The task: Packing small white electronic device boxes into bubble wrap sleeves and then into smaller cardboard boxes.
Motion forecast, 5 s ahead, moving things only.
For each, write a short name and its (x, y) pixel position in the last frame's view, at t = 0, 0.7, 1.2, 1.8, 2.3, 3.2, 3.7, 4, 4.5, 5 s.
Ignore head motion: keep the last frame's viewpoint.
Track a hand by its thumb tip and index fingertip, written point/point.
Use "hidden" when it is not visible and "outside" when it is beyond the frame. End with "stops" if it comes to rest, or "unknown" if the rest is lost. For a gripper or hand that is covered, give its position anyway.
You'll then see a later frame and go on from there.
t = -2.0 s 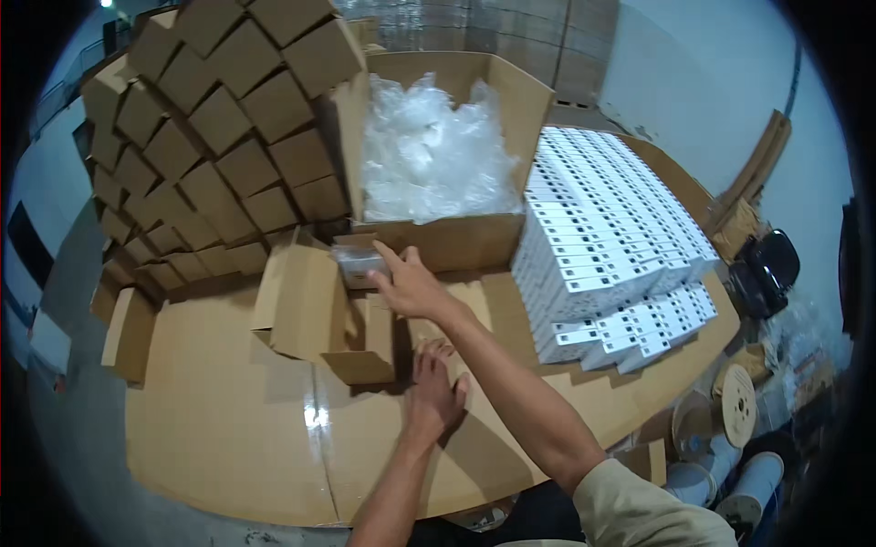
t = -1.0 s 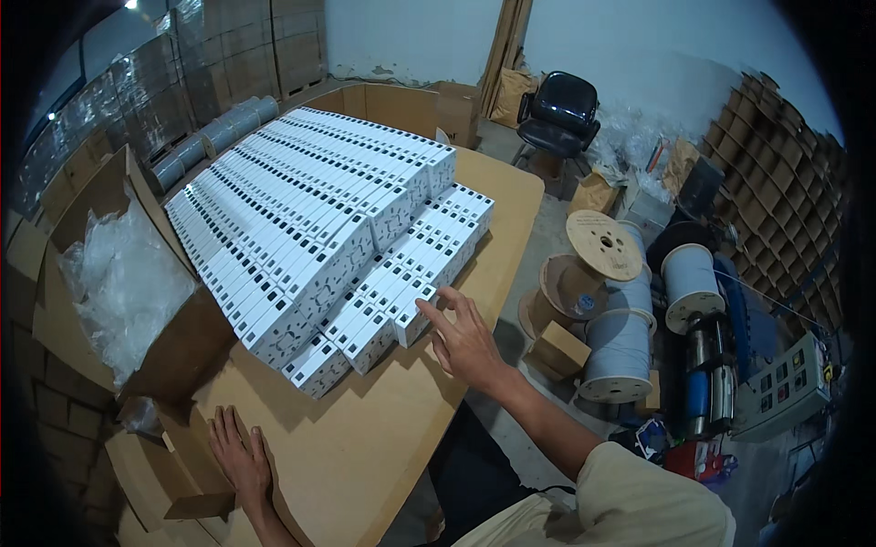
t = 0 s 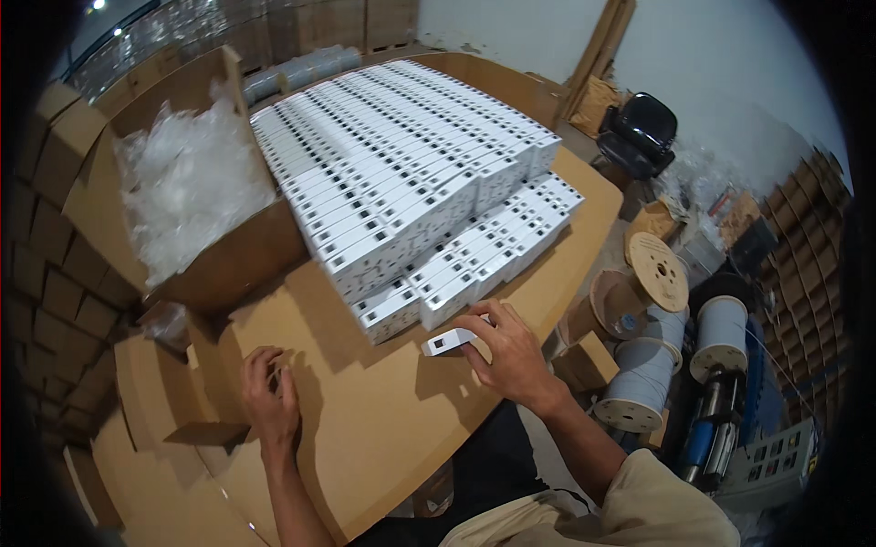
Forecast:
small white device box: (452, 341) (275, 344) (257, 297) (258, 304) (247, 305) stops
clear plastic sleeve: hidden hidden hidden hidden hidden (195, 166) (175, 258) (279, 347) (309, 383) (305, 380)
left hand: (282, 368)/(279, 353) (263, 356)/(271, 350) (256, 327)/(241, 312) (251, 332)/(232, 312) (232, 285)/(224, 271) (172, 127)/(166, 130) (168, 275)/(164, 280) (241, 366)/(238, 369) (270, 364)/(268, 370) (264, 355)/(255, 360)
right hand: (471, 348)/(460, 324) (298, 350)/(287, 335) (284, 303)/(288, 295) (288, 308)/(289, 293) (301, 305)/(302, 289) (306, 311)/(304, 293) (311, 337)/(305, 320) (327, 320)/(309, 318) (293, 340)/(298, 343) (299, 330)/(300, 313)

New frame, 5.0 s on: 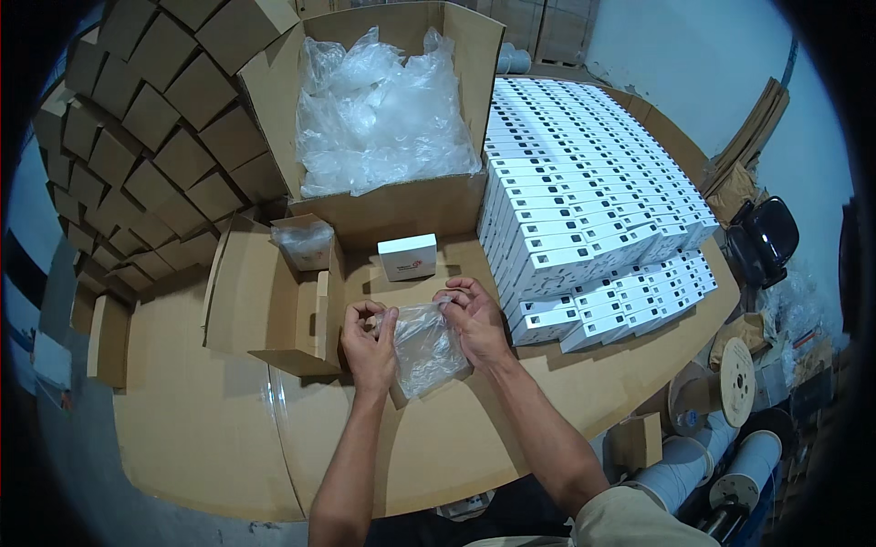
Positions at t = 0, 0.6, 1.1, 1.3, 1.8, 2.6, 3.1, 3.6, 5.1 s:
clear plastic sleeve: (423, 350) (422, 346) (418, 335) (414, 332) (412, 320) (403, 302) (425, 324) (422, 345) (419, 324)
left hand: (393, 310)/(381, 310) (386, 307)/(375, 307) (383, 309)/(390, 329) (375, 309)/(389, 317) (368, 307)/(383, 302) (368, 306)/(379, 315) (390, 311)/(397, 323) (387, 306)/(393, 315) (404, 312)/(405, 318)
right hand: (440, 301)/(446, 285) (444, 294)/(443, 296) (441, 295)/(449, 291) (444, 292)/(450, 281) (437, 305)/(432, 289) (441, 291)/(441, 311) (445, 288)/(438, 287) (434, 296)/(425, 299) (448, 290)/(443, 305)

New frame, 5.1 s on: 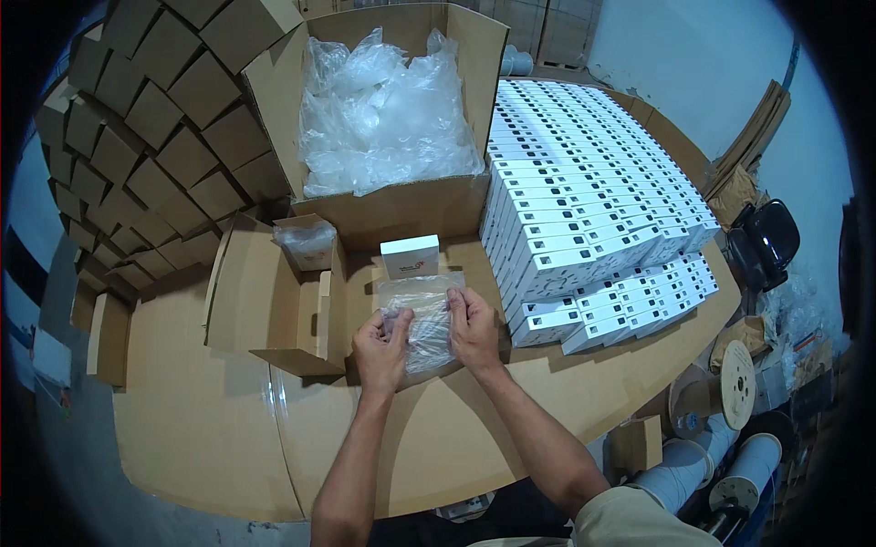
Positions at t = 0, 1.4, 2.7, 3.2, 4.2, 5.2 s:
left hand: (407, 313)/(408, 319) (414, 320)/(405, 316) (428, 338)/(405, 317) stops
right hand: (451, 291)/(446, 306) (440, 300)/(445, 287) (420, 307)/(422, 307) (412, 311)/(407, 310) (432, 268)/(436, 241) (451, 262)/(463, 249)

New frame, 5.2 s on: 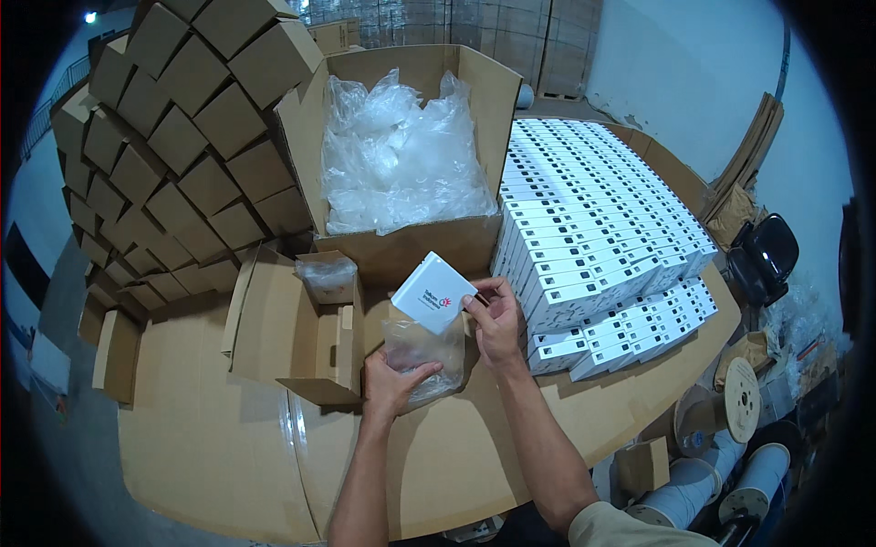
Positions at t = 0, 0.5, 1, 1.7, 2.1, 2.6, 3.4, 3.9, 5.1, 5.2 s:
small white device box: (434, 293) (439, 305) (441, 306) (433, 327) (416, 319) (425, 326) (427, 338) stops
clear plastic sleeve: (424, 358) (425, 361) (427, 361) (431, 358) (421, 353) (424, 347) (427, 349) (429, 348) (425, 338) (424, 340)
left hand: (441, 368)/(419, 348) (441, 369)/(416, 348) (442, 368)/(417, 350) (438, 358)/(422, 347) (397, 332)/(408, 335) (402, 333)/(411, 333) (392, 330)/(401, 315) (392, 331)/(400, 307) (427, 341)/(411, 317) (423, 341)/(413, 324)
right hand: (465, 297)/(476, 285) (469, 303)/(479, 289) (469, 302)/(480, 287) (460, 310)/(467, 299) (451, 308)/(453, 293) (447, 321)/(438, 320) (454, 310)/(441, 305) (464, 308)/(444, 306) (439, 345)/(438, 314) (439, 346)/(436, 315)

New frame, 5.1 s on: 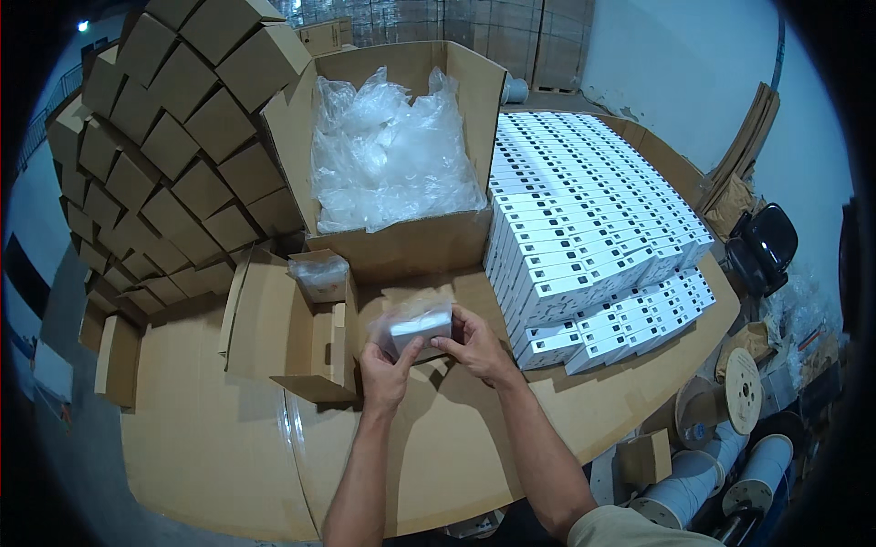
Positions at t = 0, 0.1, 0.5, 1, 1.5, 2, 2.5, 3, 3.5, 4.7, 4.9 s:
small white device box: (422, 335) (421, 337) (424, 341) (426, 339) (425, 338) (424, 337) (424, 341) (421, 335) (352, 259) (323, 281) (319, 285)
clear plastic sleeve: (418, 334) (416, 336) (417, 341) (420, 339) (418, 337) (418, 337) (423, 342) (417, 337) (339, 263) (319, 277) (316, 281)
left hand: (419, 337)/(403, 313) (415, 337)/(405, 320) (413, 337)/(413, 329) (411, 334)/(409, 337) (403, 328)/(383, 322) (411, 337)/(380, 322) (422, 343)/(411, 323) (432, 351)/(390, 316) (444, 443)/(407, 405) stops
right hand: (432, 341)/(430, 310) (432, 341)/(429, 311) (437, 341)/(432, 331) (438, 330)/(439, 333) (440, 328)/(435, 309) (437, 333)/(431, 319) (441, 335)/(432, 323) (452, 330)/(439, 313) (382, 267)/(377, 246) (343, 276)/(346, 276) (345, 282)/(345, 279)

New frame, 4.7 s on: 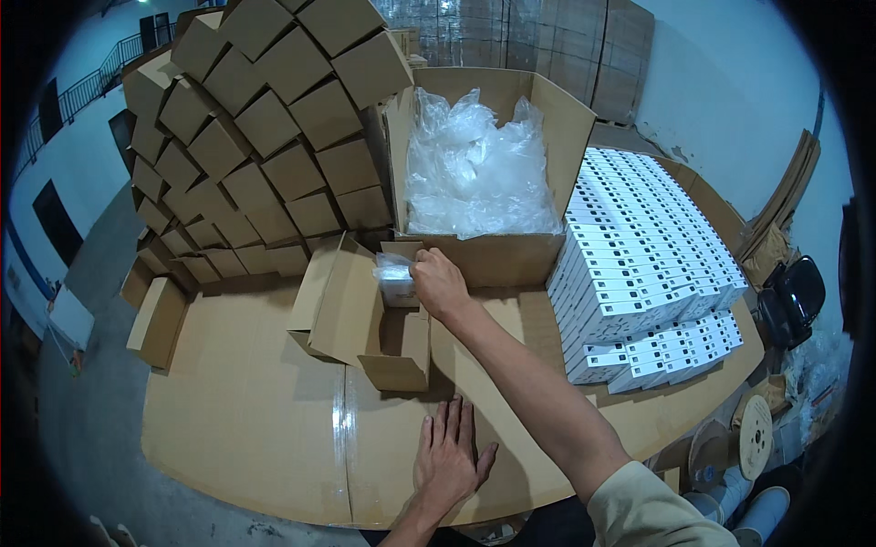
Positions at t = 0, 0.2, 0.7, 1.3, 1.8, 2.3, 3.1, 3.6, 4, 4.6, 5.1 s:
small white device box: (635, 379) (635, 379) (635, 379) (631, 381) (621, 391) (568, 393) (493, 319) (486, 306) stops
left hand: (494, 446)/(465, 405) (494, 441)/(467, 400) (494, 380)/(476, 340) (482, 366)/(472, 329) (480, 366)/(470, 331) (513, 382)/(518, 373) (480, 335)/(475, 315) (466, 324)/(459, 301) (469, 326)/(459, 295) (456, 222)/(475, 201) (458, 213)/(467, 199)
right hand: (418, 278)/(419, 278) (419, 284)/(418, 281) (507, 376)/(505, 345) (631, 393)/(638, 372) (628, 408)/(633, 388) (578, 407)/(579, 382) (511, 332)/(518, 318) (505, 319)/(513, 300) (509, 323)/(517, 301) (514, 335)/(518, 309) (519, 335)/(523, 311)

